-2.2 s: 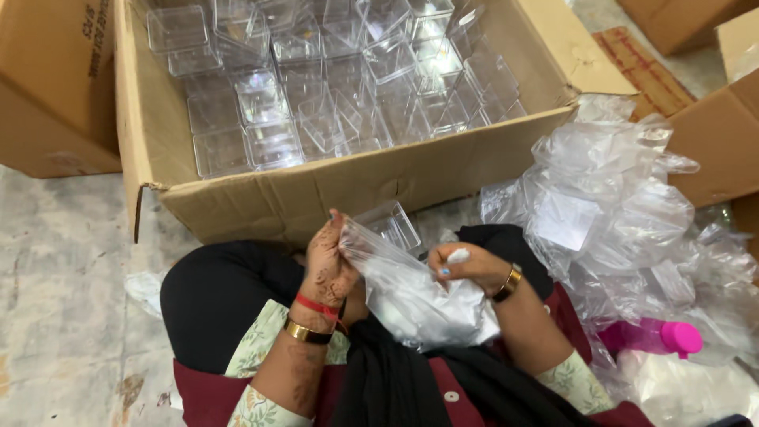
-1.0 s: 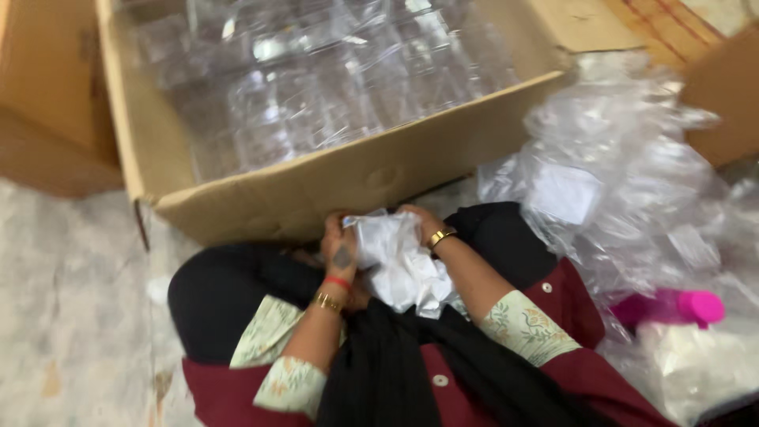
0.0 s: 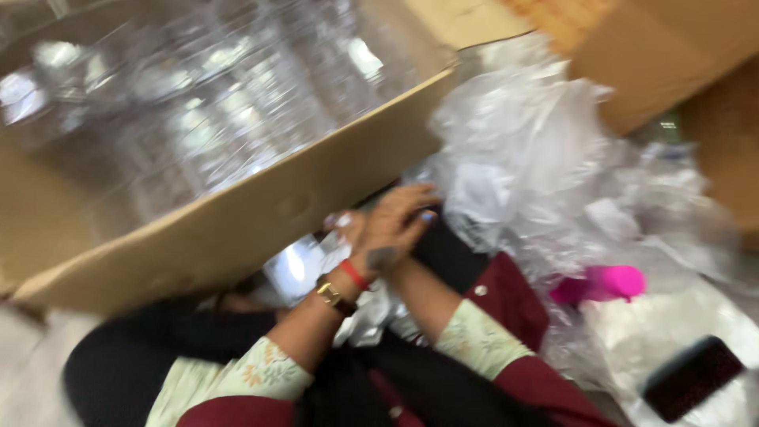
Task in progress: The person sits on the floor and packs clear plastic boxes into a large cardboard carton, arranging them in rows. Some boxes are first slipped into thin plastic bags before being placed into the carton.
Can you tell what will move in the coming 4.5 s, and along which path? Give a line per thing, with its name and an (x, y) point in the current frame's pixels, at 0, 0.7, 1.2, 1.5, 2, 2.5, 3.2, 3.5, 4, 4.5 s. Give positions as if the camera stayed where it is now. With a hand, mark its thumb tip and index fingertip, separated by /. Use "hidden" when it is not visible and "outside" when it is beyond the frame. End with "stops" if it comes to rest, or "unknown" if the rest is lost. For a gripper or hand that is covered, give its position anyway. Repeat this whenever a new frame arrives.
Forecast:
bunch of thin plastic bags: (365, 302) (344, 292) (347, 289) (361, 294) (348, 291) (367, 285) (361, 297) (344, 306) (335, 270) (353, 271)
clear plastic box in a bag: (294, 267) hidden hidden hidden (299, 268) (314, 270) (325, 251) (394, 245) (557, 182) (552, 208)
left hand: (424, 217)/(430, 196) (309, 256)/(302, 250) (294, 236)/(303, 241) (244, 236)/(251, 247) (264, 249)/(263, 249) (292, 253)/(296, 248) (287, 254)/(292, 255) (331, 205)/(358, 208) (558, 229)/(566, 219) (445, 233)/(440, 195)
right hand: (329, 213)/(322, 215) (331, 233)/(328, 231) (344, 234)/(340, 239) (353, 243)/(352, 243) (329, 232)/(314, 226) (328, 224)/(316, 225) (339, 237)/(335, 233) (335, 226)/(333, 219) (334, 250)/(329, 245) (335, 217)/(334, 226)

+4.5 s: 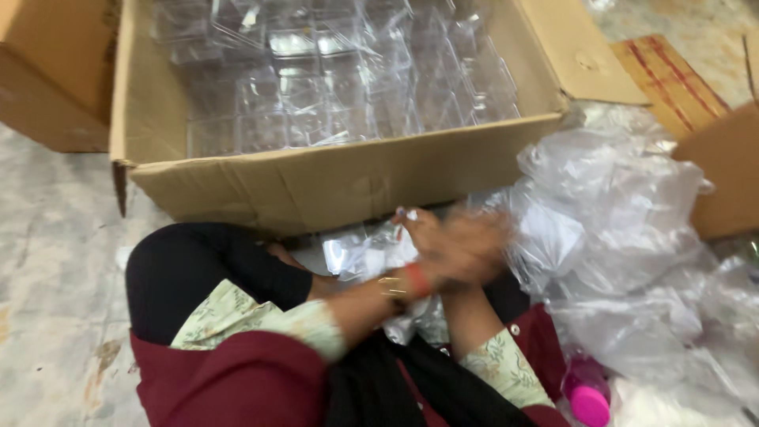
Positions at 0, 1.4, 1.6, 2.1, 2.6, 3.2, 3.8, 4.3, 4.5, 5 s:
bunch of thin plastic bags: (391, 267) (386, 279) (389, 279) (380, 266) (375, 259) (408, 285) (366, 300) (393, 305) (384, 303) (399, 313)
clear plastic box in a bag: (346, 255) hidden hidden hidden (363, 239) (393, 245) (463, 216) (621, 99) (634, 87) (629, 111)
left hand: (496, 263)/(504, 226) (364, 210)/(367, 219) (345, 198)/(351, 207) (326, 212)/(330, 213) (339, 254)/(344, 256) (367, 238)/(367, 253) (417, 189)/(437, 194) (591, 158)/(588, 152) (612, 140)/(598, 85) (617, 172)/(613, 148)
right hand: (394, 211)/(390, 219) (404, 207)/(393, 214) (412, 207)/(402, 219) (375, 251)/(375, 244) (371, 235)/(374, 226) (411, 242)/(412, 232) (387, 211)/(383, 221) (376, 226)/(375, 228) (369, 236)/(367, 235) (380, 249)/(378, 243)

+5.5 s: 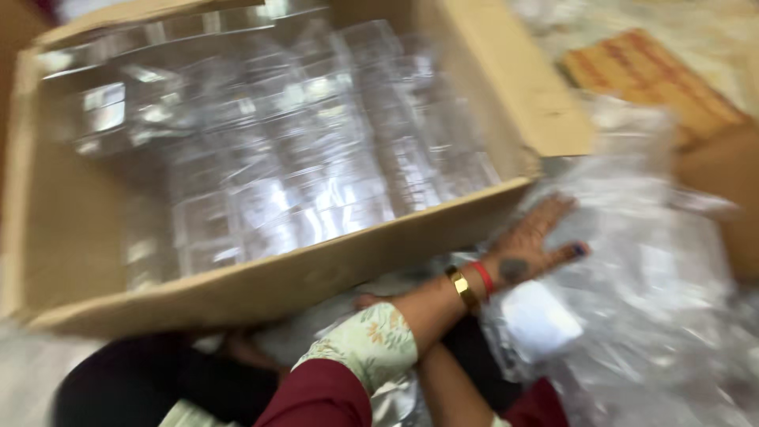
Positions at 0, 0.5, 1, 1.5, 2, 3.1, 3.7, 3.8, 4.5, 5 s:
bunch of thin plastic bags: (403, 397) (383, 375) (345, 364) (346, 388) (345, 377) (367, 361) (271, 312) (273, 320) hidden hidden
clear square plastic box: (265, 190) (265, 190) (277, 201) (229, 167) (232, 169) (238, 139) (221, 217) (243, 223) hidden hidden
left hand: (584, 250)/(576, 199) (233, 187)/(220, 160) (250, 206)/(246, 185) (278, 217)/(266, 174) (319, 272)/(335, 220) (269, 162)/(235, 110) (243, 247)/(216, 152) (260, 254)/(244, 169) (310, 248)/(269, 181) (317, 244)/(288, 186)
right hand: (369, 318)/(364, 304) (356, 325)/(345, 310) (328, 344)/(320, 333) (320, 345)/(317, 331) (331, 340)/(323, 325) (337, 327)/(327, 314) (283, 250)/(309, 156) (288, 260)/(311, 174) unknown

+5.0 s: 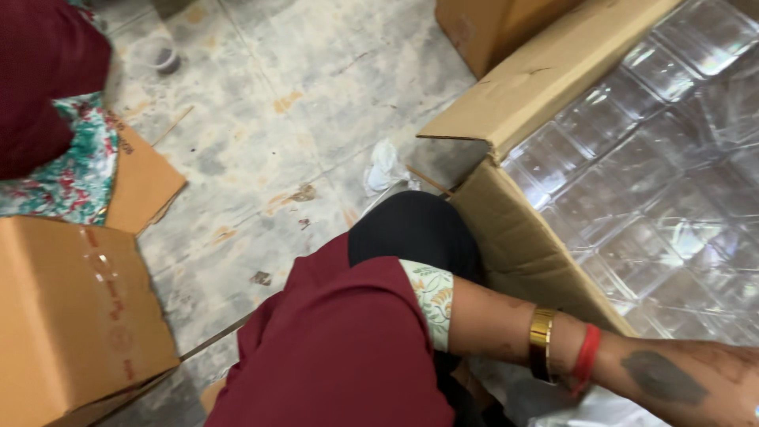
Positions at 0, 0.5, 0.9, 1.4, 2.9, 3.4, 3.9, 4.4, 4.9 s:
bunch of thin plastic bags: hidden outside outside outside outside outside outside (526, 415) outside
clear square plastic box: hidden outside outside outside outside (507, 362) (506, 362) (512, 369) (519, 377)
left hand: outside outside outside outside outside (507, 375)/(524, 372) (524, 367)/(556, 371) (602, 417)/(590, 396) (661, 219)/(662, 203)

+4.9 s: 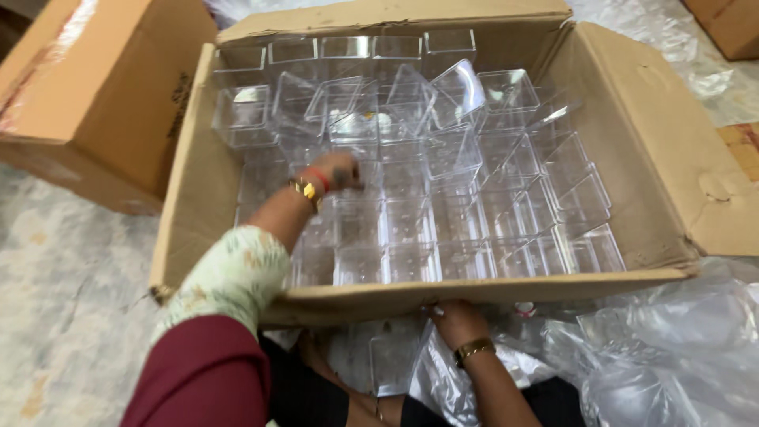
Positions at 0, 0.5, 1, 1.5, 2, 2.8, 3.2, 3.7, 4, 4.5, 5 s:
bunch of thin plastic bags: (457, 380) (437, 378) (451, 387) (453, 392) (455, 377) (457, 380) (451, 389) (459, 394) outside outside outside
clear square plastic box: (353, 180) (358, 189) (358, 187) (356, 187) (367, 185) (365, 185) (362, 191) (381, 351) (373, 378) (378, 356) (436, 372)
left hand: (364, 187)/(359, 177) (370, 232)/(362, 205) (373, 234)/(367, 198) (374, 233)/(367, 199) (393, 212)/(373, 197) (391, 228)/(379, 196) (374, 244)/(381, 203) (340, 338)/(363, 261) (328, 363)/(357, 311) (370, 421)/(311, 289) outside/(385, 285)
right hand: (426, 309)/(433, 305) (427, 322)/(430, 311) (427, 319)/(430, 309) (426, 321)/(428, 309) (442, 318)/(444, 310) (442, 319)/(443, 310) (431, 323)/(433, 310) (428, 328)/(427, 317) (439, 406)/(396, 311) (404, 412)/(403, 306) (470, 408)/(477, 285)

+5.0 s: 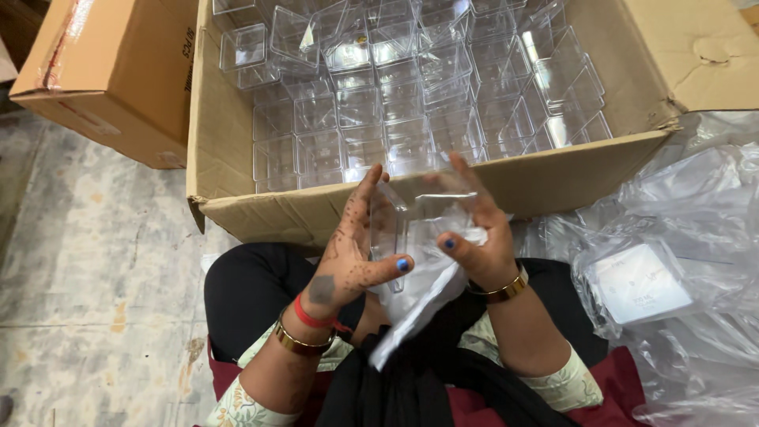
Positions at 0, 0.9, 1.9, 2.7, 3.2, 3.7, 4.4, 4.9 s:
bunch of thin plastic bags: (417, 302) (416, 303) (417, 315) (489, 274) (493, 293) (496, 277) (479, 243) (472, 255)
clear square plastic box: (421, 225) (416, 218) (408, 222) (406, 262) stops
clear square plastic box: (447, 81) (447, 81) (447, 81) (447, 81) (447, 81) (450, 80) (497, 163) (492, 172)
left hand: (405, 263)/(375, 165) (400, 266)/(377, 167) (402, 263)/(374, 173) (412, 298)/(427, 251) (435, 85)/(435, 63) (436, 94)/(432, 86) (448, 204)/(448, 193) (431, 200)/(430, 189)
right hand: (447, 241)/(456, 156) (437, 251)/(438, 170) (420, 257)/(424, 173) (476, 212)/(479, 204) (472, 230)/(471, 230) (481, 234)/(462, 223) (488, 215)/(551, 133) (493, 221)/(542, 141)

